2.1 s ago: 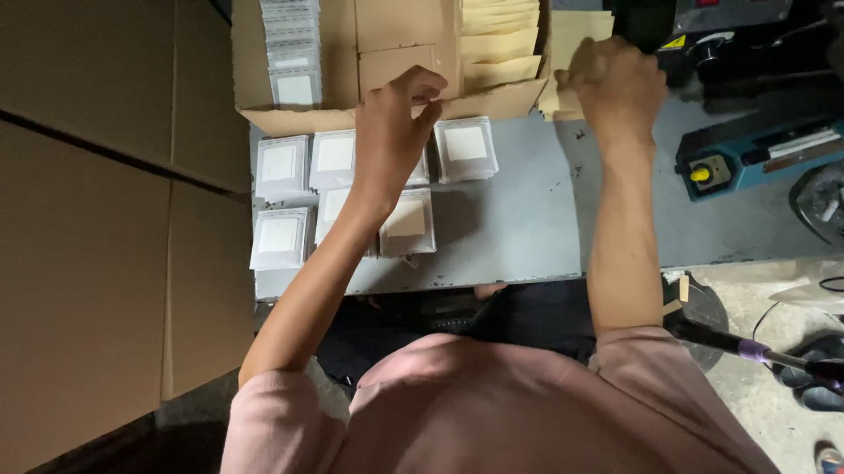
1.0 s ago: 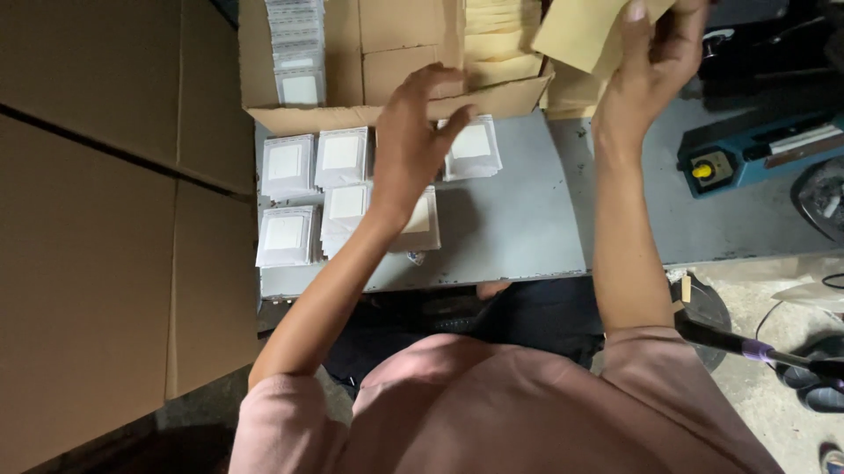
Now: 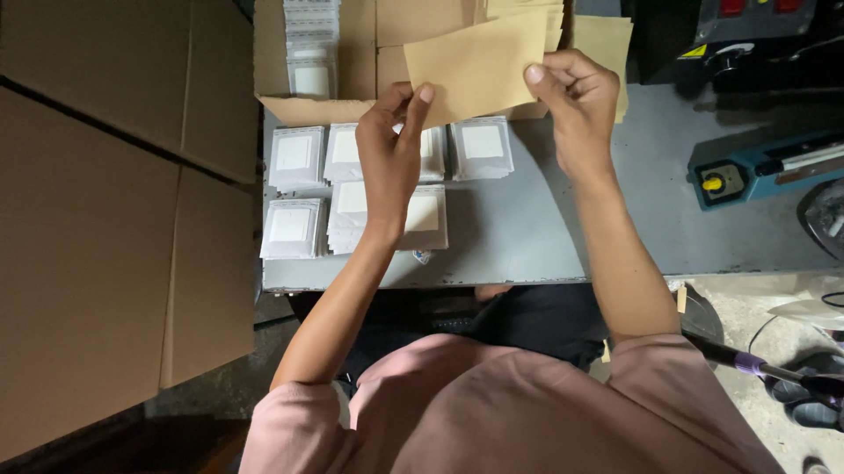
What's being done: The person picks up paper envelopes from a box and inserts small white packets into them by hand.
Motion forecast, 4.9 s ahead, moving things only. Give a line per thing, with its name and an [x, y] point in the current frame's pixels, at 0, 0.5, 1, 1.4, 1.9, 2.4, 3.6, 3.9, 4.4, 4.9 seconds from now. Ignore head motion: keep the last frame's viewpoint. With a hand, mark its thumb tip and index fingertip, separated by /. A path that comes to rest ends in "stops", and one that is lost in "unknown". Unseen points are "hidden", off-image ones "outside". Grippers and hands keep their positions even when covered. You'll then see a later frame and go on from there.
tan paper envelope: [476, 68] [472, 69] [475, 91] [470, 102] [466, 146] [486, 132] [464, 108] [461, 115] [464, 113] [471, 113]
left hand: [426, 88]/[430, 118] [422, 93]/[430, 87] [446, 96]/[439, 77] [458, 115]/[444, 83] [452, 122]/[434, 118] [460, 171]/[444, 147] [435, 133]/[423, 128] [430, 139]/[420, 131] [428, 133]/[417, 125] [445, 136]/[435, 130]
right hand: [531, 69]/[532, 75] [512, 84]/[534, 76] [540, 78]/[541, 36] [511, 86]/[542, 23] [492, 142]/[489, 107] [536, 97]/[542, 91] [517, 90]/[546, 68] [509, 106]/[528, 82] [508, 107]/[530, 82] [506, 97]/[526, 93]

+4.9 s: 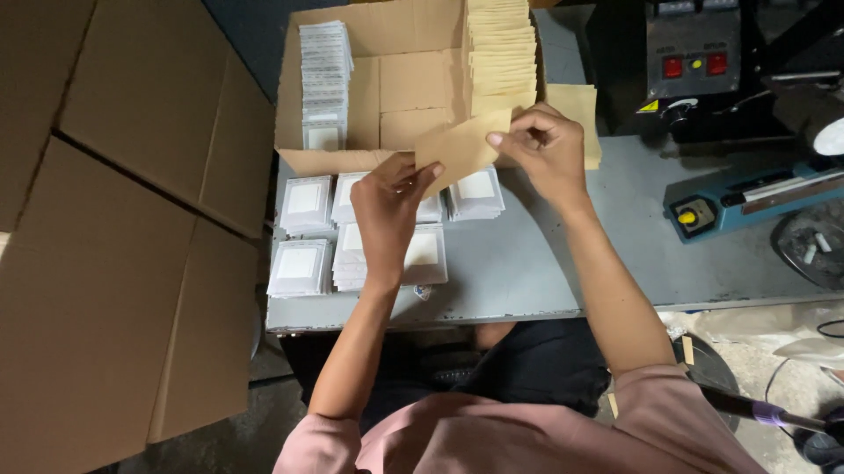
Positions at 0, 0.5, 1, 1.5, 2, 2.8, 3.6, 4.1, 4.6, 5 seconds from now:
tan paper envelope: [462, 150] [465, 148] [460, 141] [456, 141] [471, 127] [414, 152] [374, 147] [369, 156] [373, 156] [375, 150]
small white packet: [475, 186] [475, 186] [475, 186] [475, 186] [475, 186] [475, 186] [475, 186] [463, 185] [477, 182] [486, 156]
left hand: [440, 166]/[432, 161] [434, 161]/[425, 164] [428, 159]/[424, 161] [415, 142]/[414, 132] [427, 153]/[419, 144] [443, 164]/[367, 122] [393, 149]/[323, 131] [387, 156]/[323, 133] [390, 157]/[328, 138] [380, 143]/[330, 146]
right hand: [491, 139]/[507, 135] [511, 134]/[518, 135] [503, 138]/[497, 142] [508, 133]/[505, 149] [519, 122]/[519, 137] [453, 185]/[449, 154] [471, 186]/[500, 185] [467, 200]/[492, 187] [479, 199]/[503, 187] [491, 165]/[512, 155]

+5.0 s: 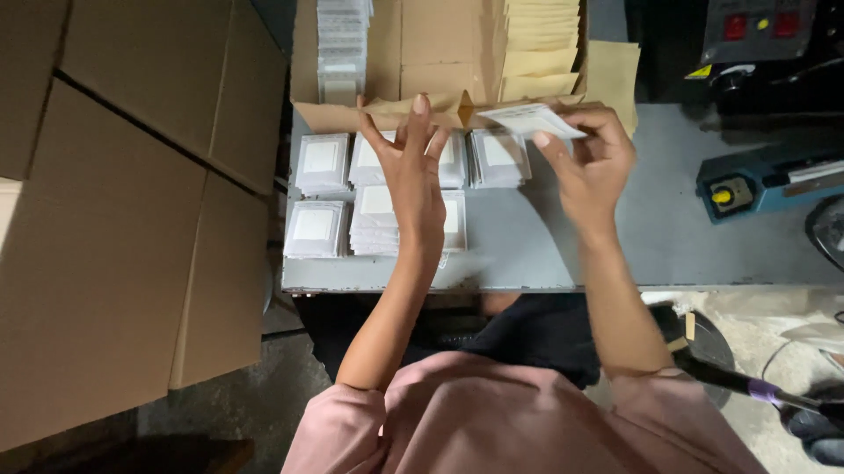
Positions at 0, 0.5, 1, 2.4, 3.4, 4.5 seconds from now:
tan paper envelope: [411, 108] [444, 90] [500, 84] [487, 95] [578, 78] [566, 80]
small white packet: [531, 121] [515, 101] [541, 106] hidden hidden hidden
left hand: [422, 101]/[361, 102] [455, 75]/[369, 78] [517, 74]/[416, 74] [486, 81]/[431, 81] [537, 69]/[532, 77] [500, 84]/[515, 63]
right hand: [536, 131]/[560, 121] [512, 101]/[515, 93] [536, 101]/[546, 93] [538, 110]/[563, 71] [587, 66]/[593, 79] [641, 63]/[632, 57]

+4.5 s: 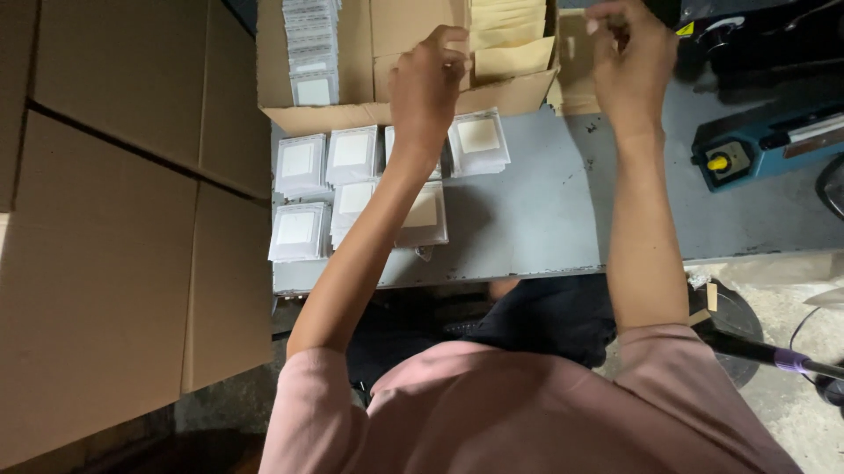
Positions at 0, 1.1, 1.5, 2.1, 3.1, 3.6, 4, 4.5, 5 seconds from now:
tan paper envelope: [576, 61] [561, 63] [567, 45] [414, 80] [392, 97] [385, 110] [425, 101] [401, 101] [403, 102]
left hand: [454, 65]/[465, 42] [433, 105]/[428, 88] [445, 114]/[432, 85] [423, 105]/[422, 89] [407, 117]/[395, 99] [400, 109]/[389, 77] [436, 149]/[431, 149] [397, 114]/[401, 126] [410, 123]/[401, 113]
right hand: [600, 26]/[589, 21] [596, 69]/[610, 45] [600, 29]/outside [498, 62]/[499, 68] [482, 85]/[489, 44] [467, 120]/[490, 118] [476, 100]/[479, 75] [480, 83]/[508, 101] [479, 88]/[495, 54]

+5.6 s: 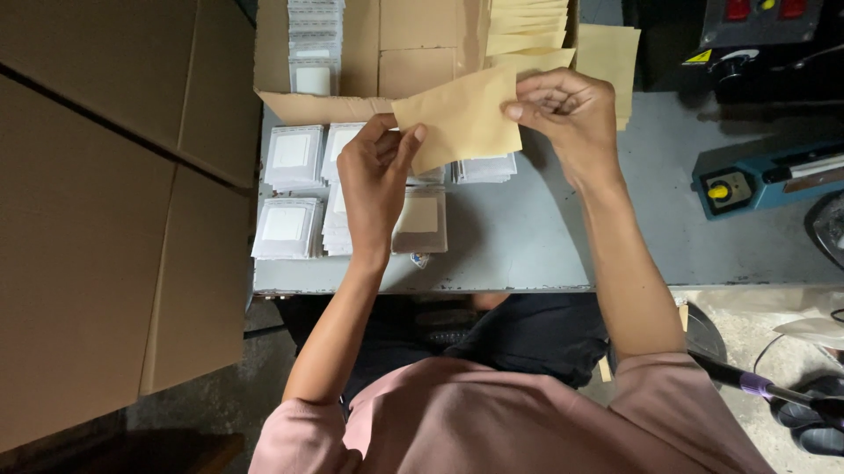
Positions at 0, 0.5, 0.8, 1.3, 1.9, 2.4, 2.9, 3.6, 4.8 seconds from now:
tan paper envelope: [458, 117] [465, 114] [467, 120] [471, 120] [470, 120] [481, 80] [402, 89] [352, 95] [346, 97]
small white packet: [488, 163] [488, 163] [488, 163] [488, 163] [488, 163] [488, 163] [488, 163] [472, 137] [453, 105]
left hand: [423, 124]/[410, 146] [416, 129]/[410, 135] [423, 132]/[416, 140] [415, 117]/[416, 135] [411, 117]/[419, 121] [417, 112]/[416, 105] [418, 101]/[324, 32] [352, 87]/[294, 64] [322, 85]/[308, 94]
right hand: [502, 110]/[516, 92] [508, 101]/[527, 121] [512, 99]/[524, 114] [523, 95]/[539, 128] [522, 98]/[526, 117] [532, 84]/[528, 66] [432, 168]/[440, 118] [468, 148]/[509, 120] [433, 102]/[443, 89]

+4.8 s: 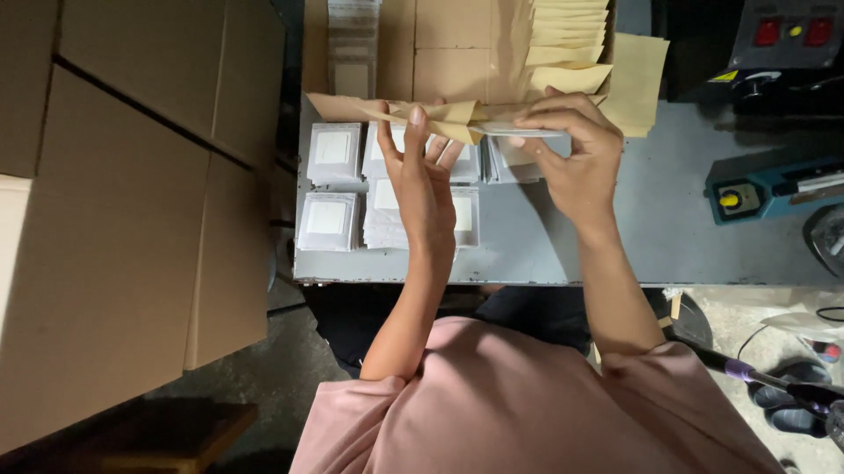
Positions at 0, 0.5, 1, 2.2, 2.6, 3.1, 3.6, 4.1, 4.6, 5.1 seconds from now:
tan paper envelope: [425, 120] [430, 120] [437, 123] [498, 133] [532, 102] [510, 51] outside outside outside outside
small white packet: [520, 130] [510, 124] [502, 120] hidden hidden hidden hidden hidden hidden hidden
left hand: [416, 116]/[382, 111] [432, 120]/[384, 114] [442, 114]/[383, 123] [519, 99]/[510, 89] [504, 49]/[507, 45] [501, 1]/outside outside outside outside outside
right hand: [508, 132]/[519, 122] [487, 132]/[502, 112] [493, 128]/[516, 103] [528, 110]/[516, 67] [550, 75]/[586, 14] [566, 11]/outside outside outside outside outside

